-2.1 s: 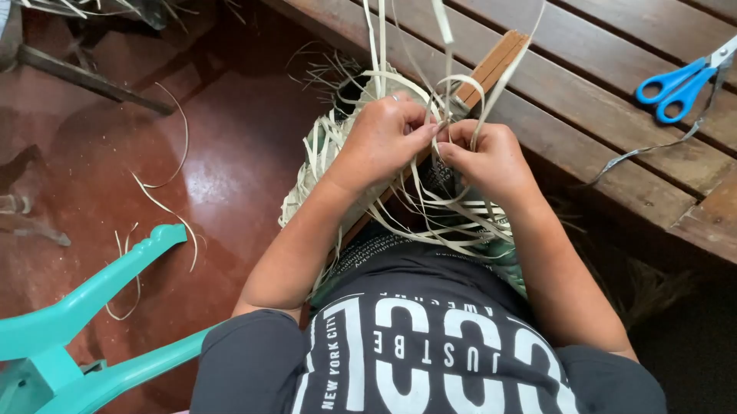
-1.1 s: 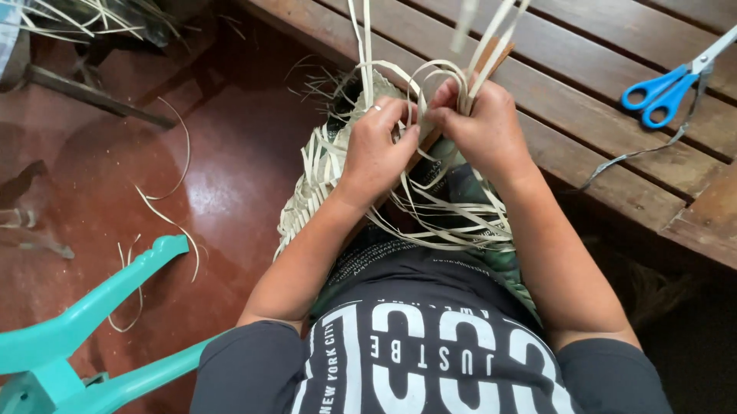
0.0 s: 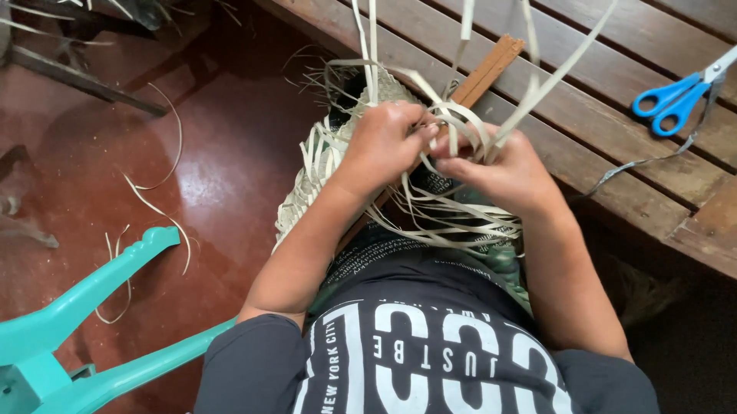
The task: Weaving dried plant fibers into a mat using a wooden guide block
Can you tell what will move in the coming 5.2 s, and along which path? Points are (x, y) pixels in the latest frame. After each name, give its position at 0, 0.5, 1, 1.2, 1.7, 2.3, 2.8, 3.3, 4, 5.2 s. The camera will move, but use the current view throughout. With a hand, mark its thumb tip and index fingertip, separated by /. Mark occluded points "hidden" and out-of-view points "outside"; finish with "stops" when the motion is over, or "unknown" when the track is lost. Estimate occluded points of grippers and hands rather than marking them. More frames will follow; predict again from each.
woven fiber mat with loose strips: (332, 155) (334, 158) (336, 157) (337, 155) (326, 151) (356, 167) (388, 111) (387, 113) (383, 164) (369, 170)
wooden guide stick: (461, 99) (436, 127) (447, 107) (450, 93) (420, 139) (426, 139) (415, 148) (421, 145) (416, 150) (415, 149)
left hand: (434, 136)/(432, 134) (438, 126)/(420, 134) (435, 103)/(420, 125) (425, 103)/(420, 120) (439, 62)/(431, 57) (352, 23)/(355, 32) (386, 127)/(386, 137) (382, 150)/(381, 155) (377, 119)/(394, 105) (442, 31)/(397, 51)
right hand: (424, 167)/(432, 147) (443, 87)/(449, 95) (457, 69)/(458, 57) (490, 161)/(574, 86) (461, 166)/(462, 153) (473, 136)/(469, 129) (433, 123)/(424, 116) (430, 122)/(422, 126) (427, 122)/(415, 123) (431, 118)/(423, 122)

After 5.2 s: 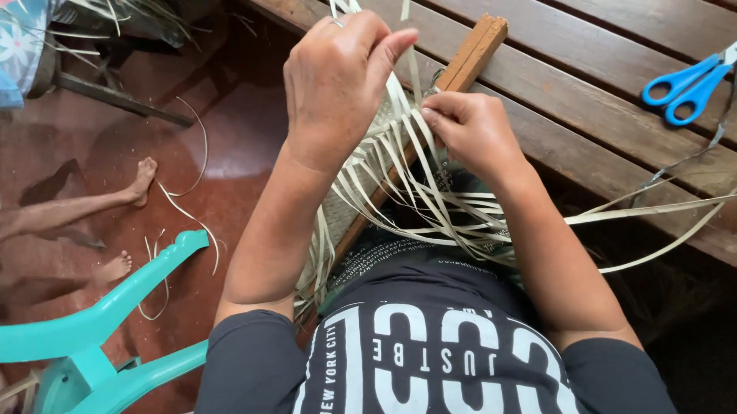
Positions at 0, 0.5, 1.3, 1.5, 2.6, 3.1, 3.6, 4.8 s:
woven fiber mat with loose strips: (359, 173) (365, 187) (361, 200) (360, 199) (347, 202) (340, 208) (315, 193) (350, 190)
wooden guide stick: (409, 149) (405, 155) (401, 159) (402, 158) (397, 157) (393, 155) (389, 162) (395, 155)
left hand: (413, 33)/(374, 56) (429, 91)/(420, 90) (417, 105)/(404, 107) (406, 108)/(400, 109) (397, 100)/(389, 106) (388, 93)/(377, 118) (134, 124)/(122, 128) (407, 111)/(381, 134)
right hand: (424, 117)/(416, 122) (419, 119)/(410, 109) (414, 114)/(436, 93) (421, 115)/(434, 94) (413, 107)/(428, 101) (414, 101)/(433, 89) (407, 103)/(423, 98) (422, 104)/(419, 111)

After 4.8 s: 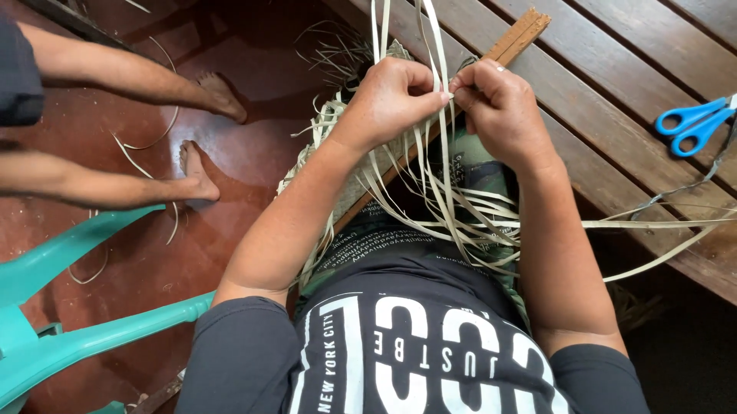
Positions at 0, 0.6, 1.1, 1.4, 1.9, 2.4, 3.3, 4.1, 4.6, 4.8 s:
woven fiber mat with loose strips: (368, 167) (358, 164) (334, 141) (328, 141) (316, 153) (318, 152) (320, 131) (302, 161) stops
wooden guide stick: (424, 138) (424, 138) (428, 133) (425, 129) (415, 134) (429, 120) (414, 129) (422, 123) stops
left hand: (447, 95)/(417, 113) (427, 88)/(426, 93) (442, 90)/(422, 100) (443, 81)/(420, 97) (444, 80)/(434, 94) (439, 82)/(433, 98) (459, 36)/(457, 50) (401, 98)/(397, 102) (399, 102)/(391, 108) (418, 82)/(399, 68)
right hand: (459, 92)/(456, 98) (455, 89)/(453, 93) (458, 89)/(455, 85) (444, 82)/(458, 79) (447, 98)/(439, 102) (457, 71)/(442, 85) (442, 78)/(440, 89) (434, 82)/(446, 89) stops

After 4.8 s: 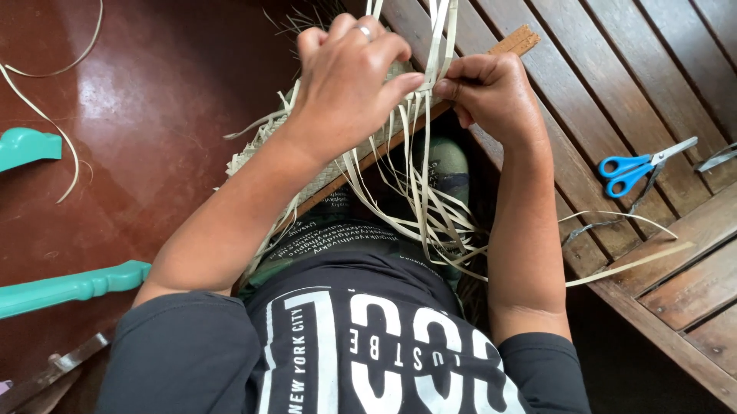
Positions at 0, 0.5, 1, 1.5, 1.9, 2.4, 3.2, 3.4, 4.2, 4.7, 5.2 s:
woven fiber mat with loose strips: (276, 132) (291, 122) (300, 123) (297, 123) (298, 122) (299, 125) (287, 134) (292, 134) (291, 130) (305, 132) (309, 135)
wooden guide stick: (415, 123) (416, 122) (422, 120) (422, 122) (421, 122) (420, 127) (415, 132) (416, 132) (412, 136) (469, 91) (463, 99)
left hand: (424, 82)/(406, 63) (416, 87)/(409, 98) (414, 94)/(427, 103) (441, 98)/(426, 108) (426, 96)/(423, 110) (440, 103)/(421, 114) (427, 105)/(437, 115) (443, 108)/(439, 111) (434, 98)/(420, 127) (435, 93)/(432, 104) (445, 95)/(437, 107)
right hand: (433, 87)/(441, 90) (434, 86)/(441, 92) (453, 60)/(469, 69) (447, 86)/(448, 70) (446, 66)/(470, 70) (438, 73)/(447, 66) (571, 148)/(545, 122) (429, 164)/(440, 97) (438, 141)/(444, 136) (430, 136)/(432, 130) (523, 88)/(542, 81)

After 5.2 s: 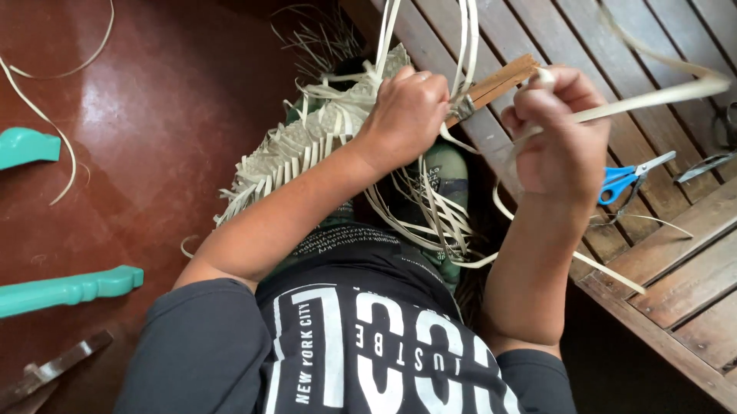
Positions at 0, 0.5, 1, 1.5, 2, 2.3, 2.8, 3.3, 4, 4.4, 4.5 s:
woven fiber mat with loose strips: (320, 136) (323, 132) (320, 129) (325, 135) (320, 134) (319, 135) (361, 129) (324, 111) (339, 105) (358, 150) (351, 153)
wooden guide stick: (463, 108) (447, 122) (462, 103) (451, 120) (461, 98) (460, 98) (416, 134) (416, 135) (419, 133) (412, 138) (409, 138)
left hand: (446, 104)/(439, 115) (447, 112)/(437, 113) (441, 113)/(449, 121) (443, 113)/(440, 123) (432, 94)/(438, 107) (449, 90)/(436, 109) (476, 45)/(462, 61) (444, 89)/(437, 94) (480, 75)/(472, 73) (531, 51)/(507, 41) (444, 79)/(446, 73)
right hand: (519, 97)/(536, 90) (450, 91)/(466, 93) (456, 146)/(460, 114) (458, 104)/(465, 106) (488, 130)/(550, 113) (457, 150)/(440, 145) (431, 157)/(434, 161) (445, 107)/(442, 97) (438, 102)/(442, 116) (437, 101)/(439, 113) (437, 99)/(438, 112)

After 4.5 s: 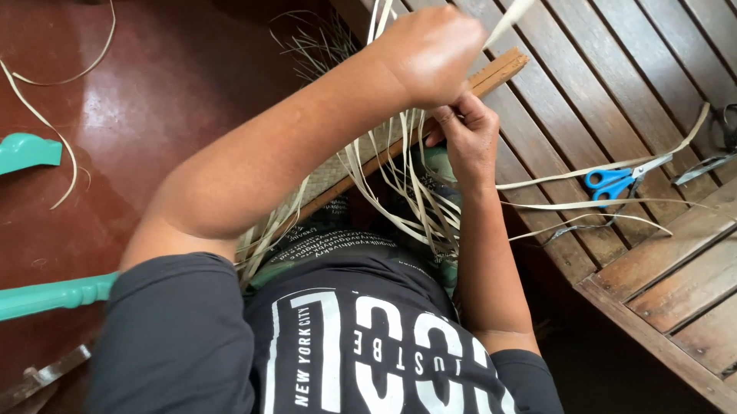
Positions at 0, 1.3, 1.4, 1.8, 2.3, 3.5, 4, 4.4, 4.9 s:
woven fiber mat with loose strips: (348, 155) (344, 155) (344, 152) (348, 155) (345, 153) (339, 148) (318, 113) (352, 152) (353, 153)
left hand: (440, 81)/(443, 76) (449, 69)/(449, 80) (465, 16)/(453, 35) (441, 87)/(433, 86) (427, 77)/(424, 82) (434, 64)/(427, 73) (420, 91)/(415, 110) (420, 85)/(420, 102) (425, 80)/(424, 92)
right hand: (433, 101)/(434, 114) (444, 101)/(444, 102) (443, 103)/(441, 102) (443, 106)/(441, 96) (443, 100)/(441, 100) (444, 93)/(440, 98) (448, 90)/(439, 86) (439, 92)/(452, 89) (451, 120)/(445, 120)

